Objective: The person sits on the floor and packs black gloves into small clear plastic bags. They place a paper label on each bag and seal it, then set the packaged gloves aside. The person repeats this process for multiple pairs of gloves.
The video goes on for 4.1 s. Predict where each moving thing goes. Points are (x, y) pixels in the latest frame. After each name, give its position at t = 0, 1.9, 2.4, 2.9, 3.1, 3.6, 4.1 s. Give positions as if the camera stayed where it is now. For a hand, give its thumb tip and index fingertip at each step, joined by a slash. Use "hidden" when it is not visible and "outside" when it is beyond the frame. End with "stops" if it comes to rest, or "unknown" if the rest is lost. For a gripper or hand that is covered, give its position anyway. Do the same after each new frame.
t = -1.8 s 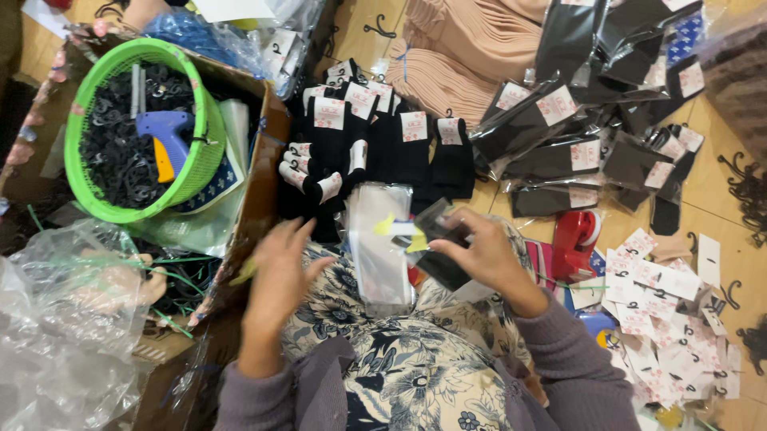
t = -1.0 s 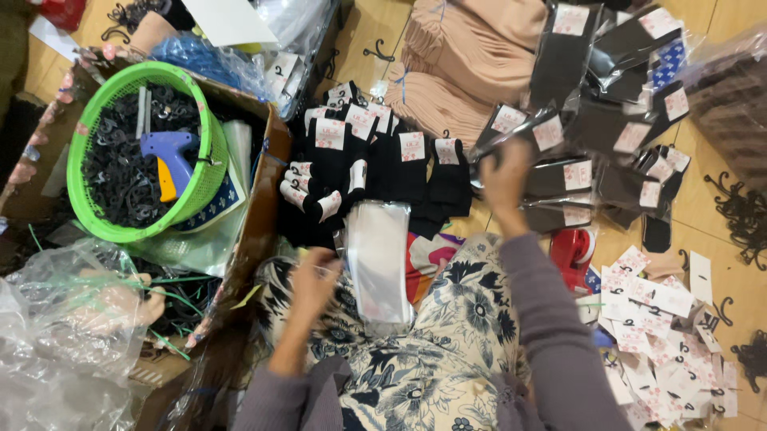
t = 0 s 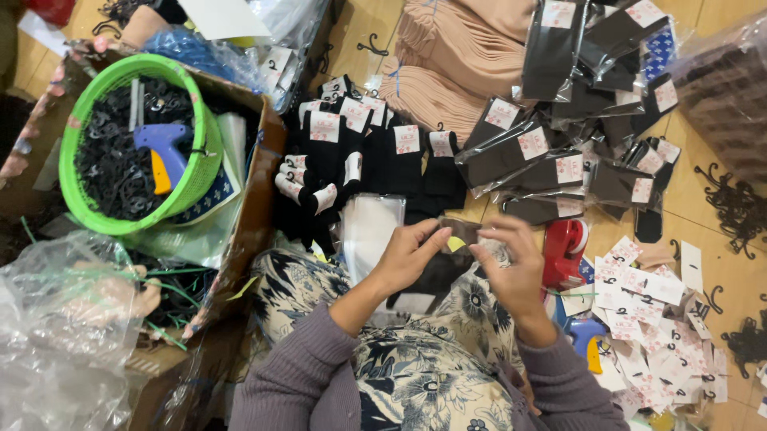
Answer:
black glove pair with label: (445, 169) (445, 169) (445, 169) (445, 169) (445, 169) (455, 165) (458, 248)
clear plastic bag: hidden hidden hidden hidden hidden (376, 252) (358, 232)
left hand: (450, 231)/(448, 246) (398, 269)/(389, 229) (413, 237)/(412, 211) (391, 224)/(392, 212) (375, 256)/(350, 246) (354, 255)/(341, 259) (358, 232)/(367, 221)

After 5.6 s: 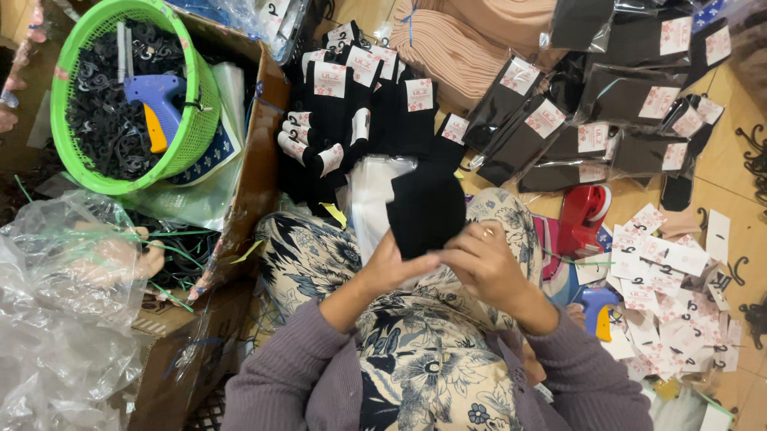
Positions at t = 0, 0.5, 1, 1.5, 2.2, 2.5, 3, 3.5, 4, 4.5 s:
black glove pair with label: (425, 212) (435, 224) (407, 258) (424, 257) (453, 269) (466, 269) (462, 263) (464, 261) (485, 193) hidden
clear plastic bag: (419, 245) (433, 248) (409, 268) (424, 262) (449, 270) (457, 267) (448, 262) (450, 261) (468, 204) hidden
left hand: (441, 262)/(439, 223) (458, 258)/(472, 250) (418, 219)/(417, 213) (444, 253)/(437, 215) (430, 237)/(438, 200) (440, 217)/(455, 210) (421, 214)/(434, 217) (428, 220)/(441, 220) (414, 224)/(422, 223) (355, 223)/(349, 223)
right hand: (441, 252)/(436, 251) (451, 220)/(456, 224) (418, 283)/(416, 269) (456, 212)/(459, 207) (478, 240)/(479, 226) (477, 223)/(480, 216) (581, 241)/(588, 240) (547, 240)/(547, 240) (485, 195)/(499, 191) (437, 154)/(450, 145)

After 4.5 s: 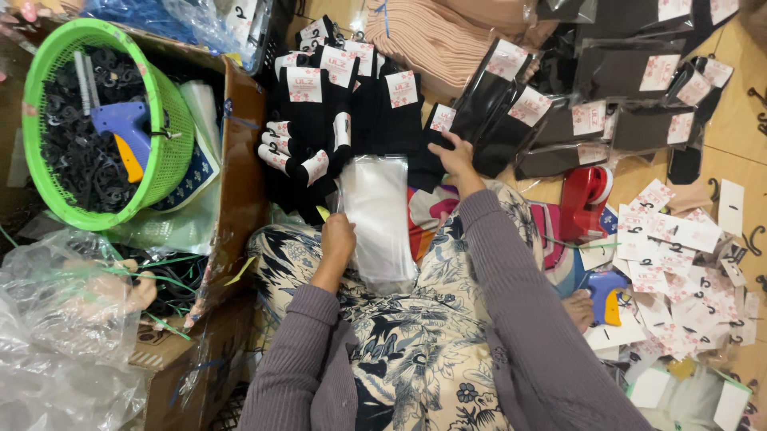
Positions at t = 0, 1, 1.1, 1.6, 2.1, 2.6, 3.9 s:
black glove pair with label: (433, 146) (435, 252) (423, 264) (428, 268) (442, 276) (416, 264) (417, 283)
clear plastic bag: (379, 219) (338, 186) (338, 173) (397, 175) (431, 270) (425, 268) (419, 284)
left hand: (352, 225)/(346, 225) (390, 204)/(384, 193) (416, 225)/(394, 192) (438, 262)/(439, 238) (405, 269)/(420, 234) (433, 287)/(428, 207) (411, 230)/(411, 212)
right hand: (431, 144)/(444, 133) (444, 241)/(453, 234) (434, 241)/(439, 236) (436, 244)/(455, 198) (454, 232)/(428, 244) (428, 264)/(438, 272) (416, 307)/(411, 296)

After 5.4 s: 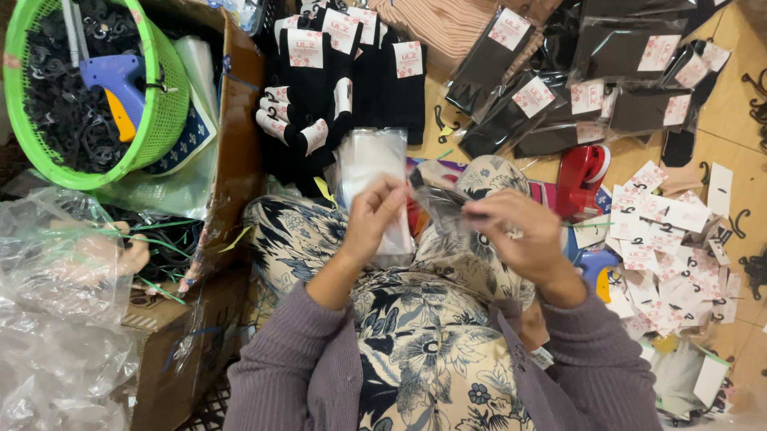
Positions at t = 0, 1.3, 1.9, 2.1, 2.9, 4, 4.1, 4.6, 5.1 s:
black glove pair with label: (449, 206) (444, 235) (457, 186) (559, 45) hidden hidden hidden hidden hidden
clear plastic bag: (447, 208) (443, 226) (452, 188) (559, 45) hidden hidden hidden hidden hidden
black glove pair with label: (406, 92) (406, 92) (406, 92) (406, 92) (415, 72) (442, 232) (441, 231) (443, 235) (430, 216)
clear plastic bag: hidden hidden hidden (376, 190) (378, 190) (418, 153) (443, 145) (433, 252) (431, 232)
left hand: (409, 200)/(413, 200) (418, 199)/(431, 184) (412, 210)/(427, 211) (378, 190)/(366, 190) (369, 189)/(366, 193) (450, 222)/(453, 193) (444, 228)/(446, 209) (393, 243)/(413, 205) (445, 236)/(454, 200)
right hand: (471, 223)/(464, 211) (551, 214)/(549, 221) (469, 178)/(480, 164) (542, 65)/(611, 37) (419, 75)/(435, 65) (441, 216)/(447, 203) (441, 215)/(454, 189) (451, 224)/(430, 226) (436, 219)/(441, 231)

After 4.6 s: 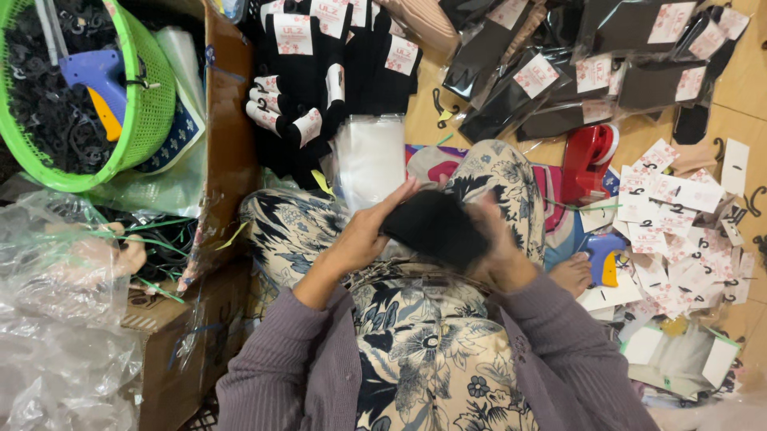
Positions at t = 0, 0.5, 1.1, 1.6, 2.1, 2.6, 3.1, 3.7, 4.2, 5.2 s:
black glove pair with label: (436, 230) (418, 214) (397, 222) (419, 245) (431, 249) (428, 249) (434, 220) (422, 239) (478, 204) (444, 255)
clear plastic bag: (429, 245) (424, 227) (399, 233) (419, 250) (427, 252) (426, 252) (430, 225) (419, 242) (473, 206) (444, 247)
left hand: (390, 236)/(409, 197) (437, 232)/(445, 194) (387, 176)/(389, 170) (421, 204)/(415, 190) (441, 221)/(438, 196) (438, 221)/(440, 212) (426, 238)/(423, 223) (440, 201)/(443, 181) (444, 234)/(431, 183) (420, 178)/(436, 182)
right hand: (445, 217)/(425, 219) (431, 212)/(437, 224) (403, 307)/(407, 306) (427, 195)/(430, 190) (443, 200)/(437, 195) (448, 206)/(451, 203) (492, 165)/(496, 151) (449, 195)/(453, 189) (519, 150)/(522, 148) (477, 184)/(474, 177)

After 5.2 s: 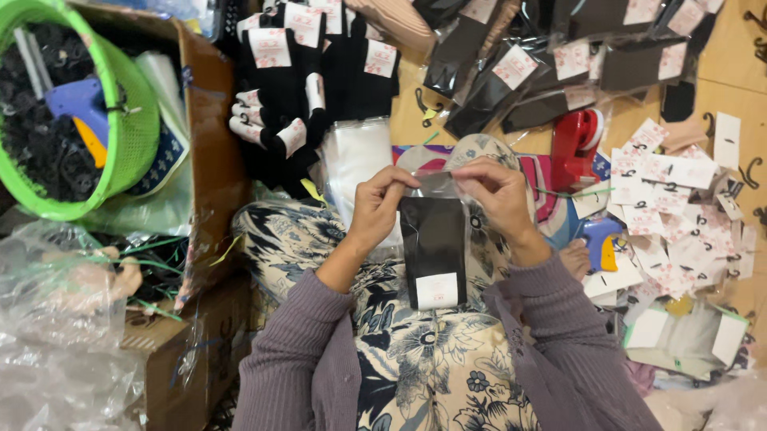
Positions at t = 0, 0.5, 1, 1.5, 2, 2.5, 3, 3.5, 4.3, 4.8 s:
black glove pair with label: (434, 251) (427, 242) (437, 243) outside outside stops
clear plastic bag: (434, 243) (426, 234) (437, 237) outside outside stops
black glove pair with label: (373, 84) (373, 84) (373, 84) (373, 84) (372, 79) (426, 76) (396, 189) (415, 198) (385, 210) (388, 218)
clear plastic bag: hidden hidden hidden (367, 184) (368, 182) (347, 173) (317, 118) (352, 135) (403, 220) (395, 236)
left hand: (405, 177)/(420, 179) (389, 179)/(408, 180) (410, 195)/(423, 193) (367, 188)/(349, 177) (334, 186)/(335, 189) (320, 163)/(329, 157) (360, 150)/(348, 123) (386, 208)/(372, 175) (405, 221)/(413, 185) (379, 179)/(375, 168)
right hand: (464, 178)/(461, 171) (596, 174)/(595, 174) (465, 188)/(472, 168) (519, 44)/(558, 36) (381, 77)/(405, 68) (438, 75)/(442, 63) (408, 185)/(421, 174) (425, 183)/(424, 174) (416, 205)/(425, 214) (411, 279)/(403, 286)

